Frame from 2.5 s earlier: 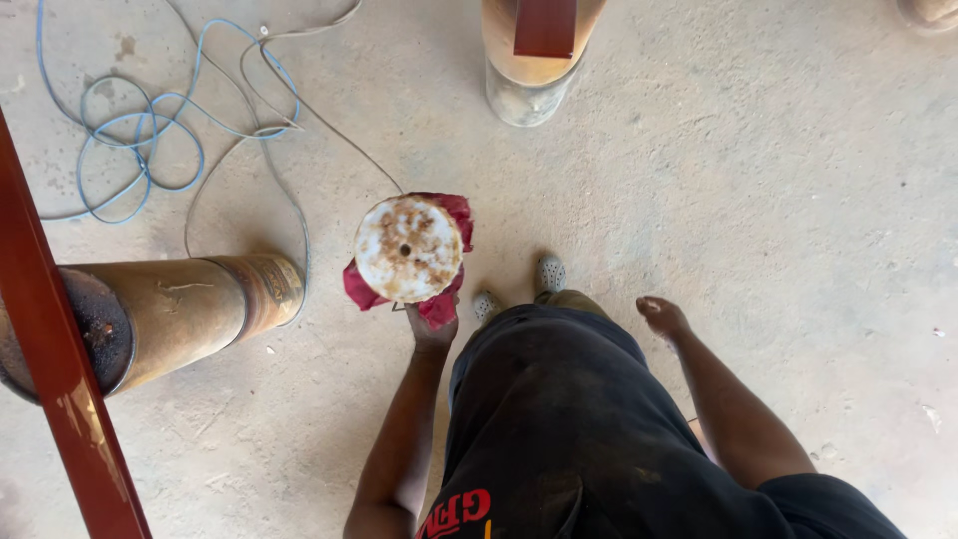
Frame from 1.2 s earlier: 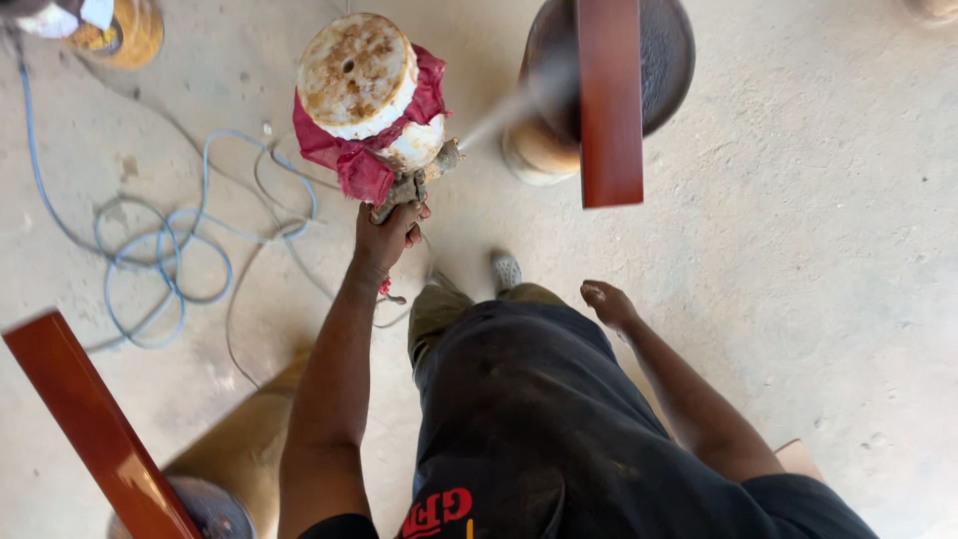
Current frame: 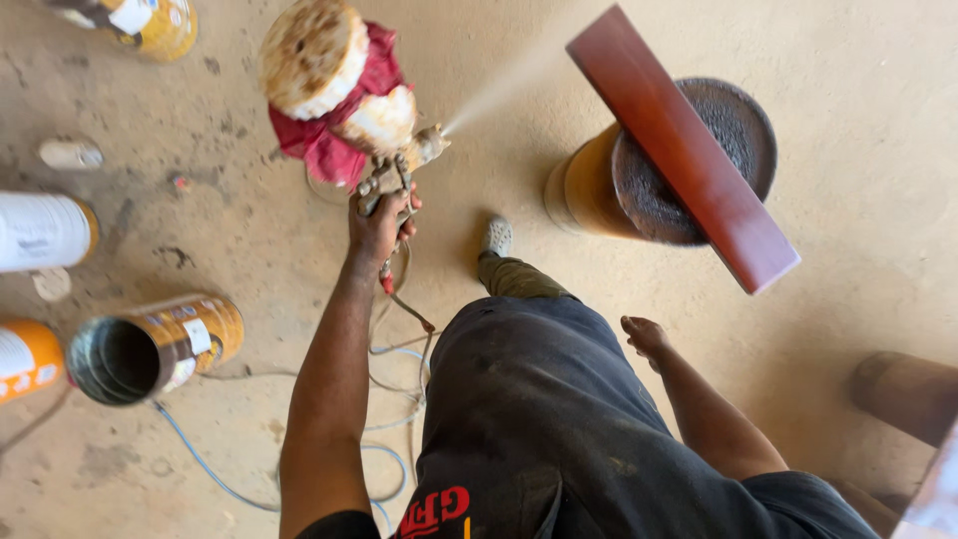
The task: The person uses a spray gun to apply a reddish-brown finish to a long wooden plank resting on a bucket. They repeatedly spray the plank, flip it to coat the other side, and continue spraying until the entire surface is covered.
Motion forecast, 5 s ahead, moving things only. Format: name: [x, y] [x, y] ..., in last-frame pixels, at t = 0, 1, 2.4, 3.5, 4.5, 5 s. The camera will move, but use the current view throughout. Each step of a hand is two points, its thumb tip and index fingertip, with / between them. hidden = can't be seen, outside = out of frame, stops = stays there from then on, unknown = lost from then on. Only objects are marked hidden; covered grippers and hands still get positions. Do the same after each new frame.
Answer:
spray gun with white cup and red cloth: [356, 120] outside outside outside [856, 15] outside
gray air hose: [427, 329] outside outside outside outside outside
left hand: [403, 191]/[411, 188] outside outside outside outside outside
right hand: [616, 312]/[620, 317] [499, 202]/[504, 220] [448, 17]/[437, 34] outside outside outside

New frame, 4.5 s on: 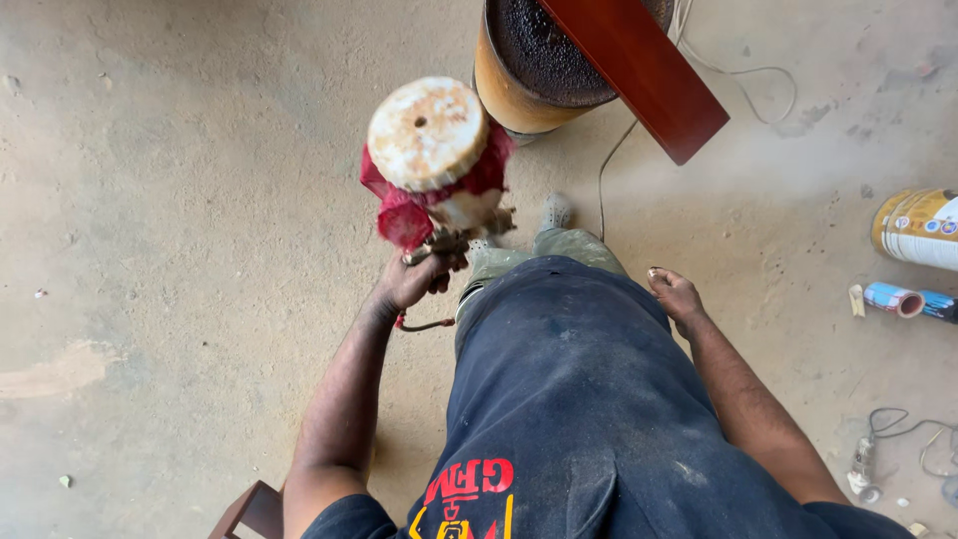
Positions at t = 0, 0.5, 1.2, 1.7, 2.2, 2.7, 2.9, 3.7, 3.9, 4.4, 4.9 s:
spray gun with white cup and red cloth: [439, 177] [329, 169] [537, 343] [641, 362] [713, 359] [822, 273] [855, 237] outside outside outside outside
gray air hose: [434, 325] [458, 314] [652, 406] [746, 382] [827, 354] [954, 257] outside [887, 21] outside outside outside
left hand: [445, 256]/[457, 253] [407, 227]/[413, 216] [606, 359]/[611, 354] [704, 352]/[697, 337] [766, 336]/[752, 322] [875, 236]/[847, 234] [901, 206]/[879, 203] outside outside outside outside
right hand: [650, 270]/[649, 270] [672, 279]/[670, 279] [710, 195]/[705, 191] [779, 183]/[774, 183] [843, 123]/[833, 124] [865, 20]/[852, 19] outside outside outside outside outside

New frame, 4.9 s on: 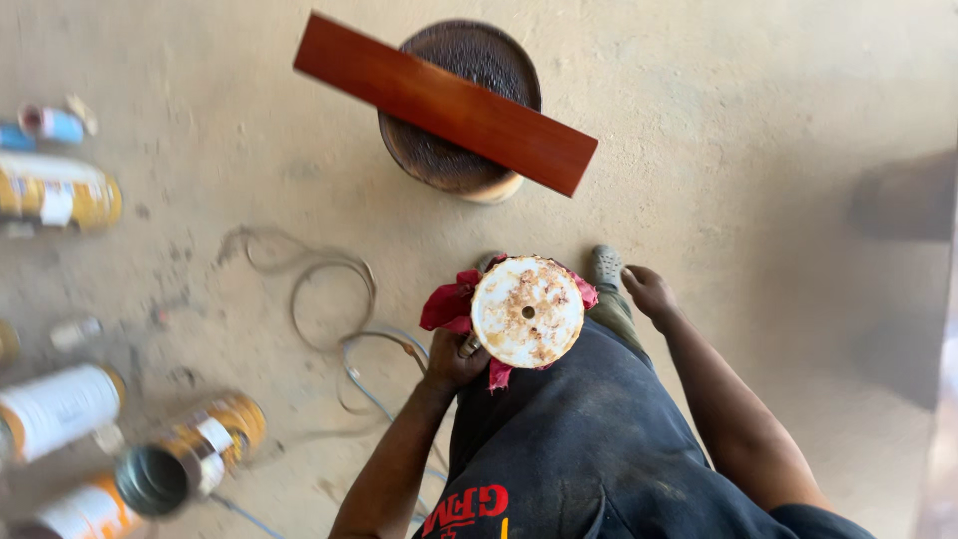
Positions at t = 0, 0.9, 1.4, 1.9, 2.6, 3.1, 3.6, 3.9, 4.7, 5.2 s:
spray gun with white cup and red cloth: [516, 314] [634, 344] [524, 387] [380, 306] [207, 200] [405, 254] [280, 186] [208, 138] [453, 187] [251, 133]
gray air hose: [332, 269] [554, 377] [672, 390] [564, 416] [432, 337] [469, 413] [458, 392] [430, 334] [465, 430] [441, 353]
left hand: [493, 339]/[491, 324] [665, 358]/[656, 345] [610, 404]/[606, 389] [467, 340]/[470, 329] [300, 240]/[311, 239] [454, 329]/[461, 319] [366, 256]/[375, 250] [299, 207]/[310, 208] [484, 286]/[493, 292] [337, 211]/[348, 208]
right hand: [618, 267]/[620, 266] [768, 251]/[767, 243] [784, 228]/[785, 228] [726, 228]/[728, 230] [716, 293]/[717, 295] [709, 285]/[711, 287] [705, 278]/[706, 280] [709, 289]/[708, 291] stops

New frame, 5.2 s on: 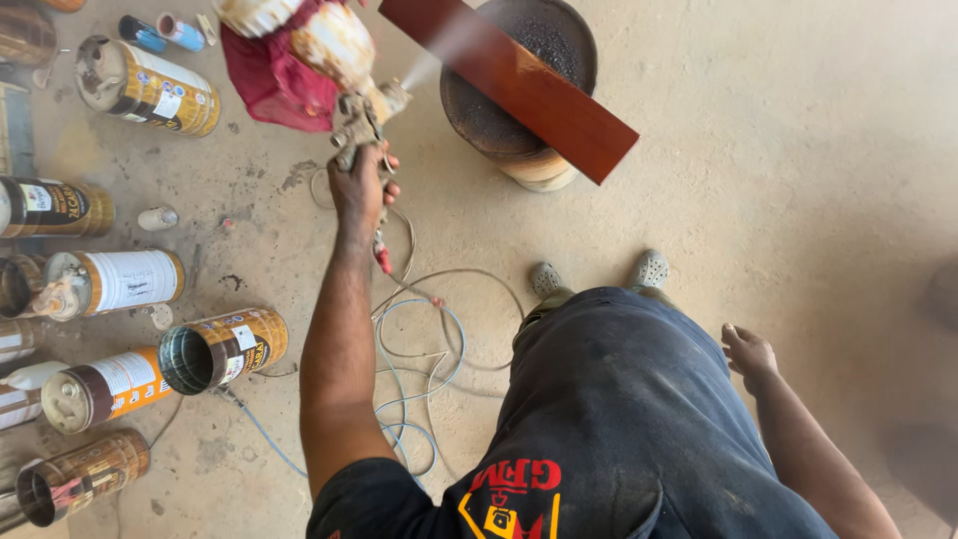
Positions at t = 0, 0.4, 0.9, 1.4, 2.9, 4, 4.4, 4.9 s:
spray gun with white cup and red cloth: [317, 57] [260, 51] [447, 179] [311, 118] [587, 400] [806, 240] [789, 168] outside
gray air hose: [437, 301] [406, 263] [411, 351] [397, 331] [473, 356] [677, 298] [636, 210] [680, 173]
left hand: [375, 146]/[387, 146] [330, 126]/[333, 126] [452, 281]/[455, 282] [367, 204]/[376, 199] [659, 393]/[667, 387] [853, 246]/[801, 260] [848, 176]/[838, 188] [658, 15]/[671, 41]
right hand: [722, 322]/[725, 325] [721, 321]/[725, 325] [735, 309]/[739, 312] [733, 310]/[739, 313] [720, 175]/[725, 170] [952, 19]/[944, 22] outside outside

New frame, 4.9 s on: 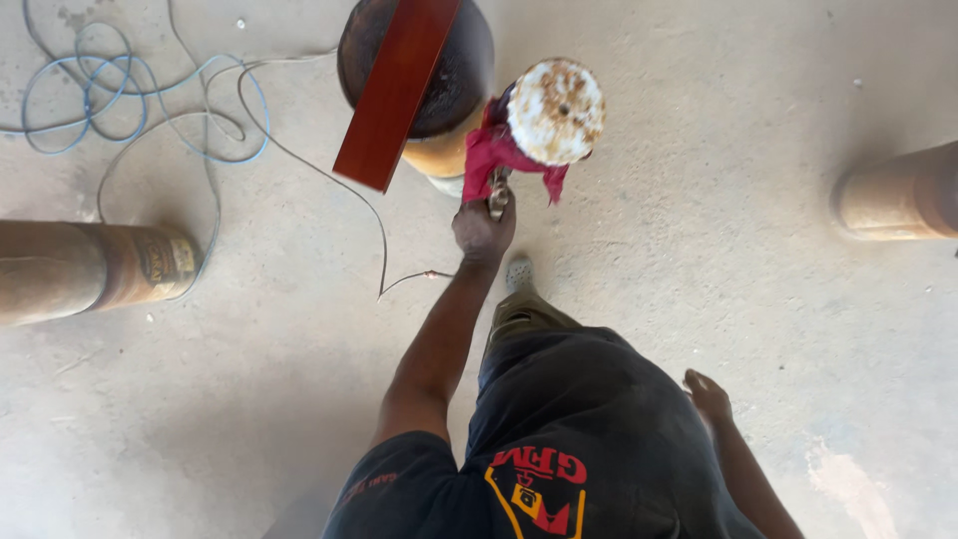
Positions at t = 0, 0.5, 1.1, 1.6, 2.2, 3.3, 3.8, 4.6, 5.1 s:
spray gun with white cup and red cloth: [536, 127] [608, 35] [515, 323] [348, 395] [268, 371] outside [118, 58] outside outside
gray air hose: [382, 247] [448, 213] [422, 286] [444, 313] [240, 280] [238, 245] [214, 254] [233, 120] [222, 49]
left hand: [510, 187]/[497, 207] [564, 112]/[528, 87] [518, 364]/[503, 357] [420, 396]/[419, 384] [338, 404]/[345, 390] outside [88, 147]/[107, 154] outside outside
right hand: [682, 359]/[683, 361] [717, 337]/[713, 345] [695, 255]/[697, 257] [619, 264]/[624, 261] [549, 296]/[561, 290] [346, 276]/[367, 275] [301, 278]/[326, 283] [303, 216]/[303, 239] [268, 174]/[268, 191]

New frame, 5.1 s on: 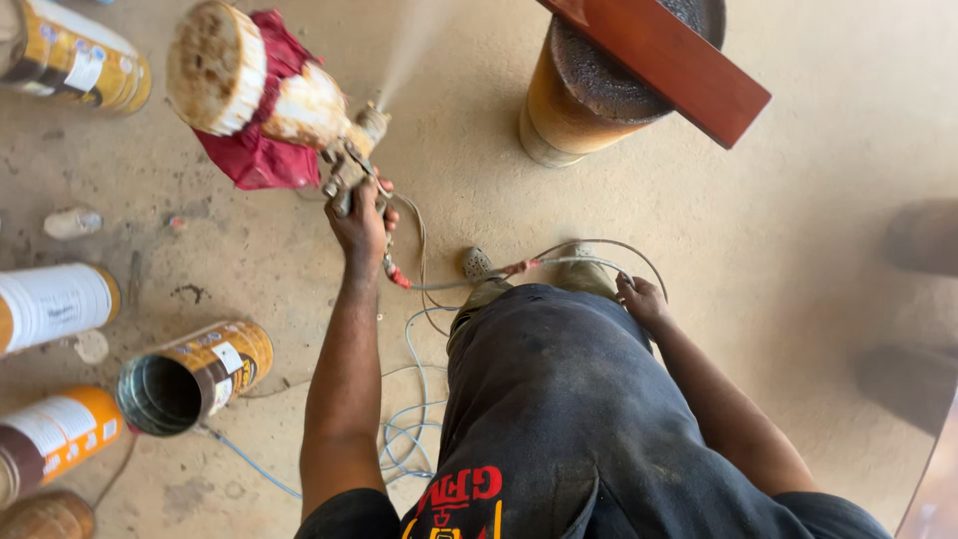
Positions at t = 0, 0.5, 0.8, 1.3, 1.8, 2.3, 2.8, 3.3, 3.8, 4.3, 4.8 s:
spray gun with white cup and red cloth: [281, 108] [477, 157] [403, 115] [312, 56] [555, 86] outside outside [617, 20] outside outside [552, 33]
gray air hose: [524, 266] [575, 284] [537, 292] [513, 271] [551, 288] [503, 263] [532, 266] [563, 282] [502, 242] [516, 263] [530, 275]
left hand: [369, 179]/[374, 174] [485, 251]/[496, 247] [439, 207]/[448, 203] [383, 163]/[388, 155] [531, 202]/[535, 204] [379, 100]/[387, 105] [482, 129]/[479, 133] [573, 140]/[571, 147] [396, 37]/[401, 50] [462, 128]/[462, 136] [527, 159]/[529, 163]
right hand: [616, 273]/[616, 286] [626, 278]/[622, 293] [622, 274]/[620, 284] [606, 273]/[603, 274] [627, 275]/[614, 285] [594, 271]/[589, 271] [615, 272]/[607, 271] [632, 273]/[622, 276] [588, 280]/[584, 279] [600, 296]/[616, 282] [602, 299]/[610, 295]

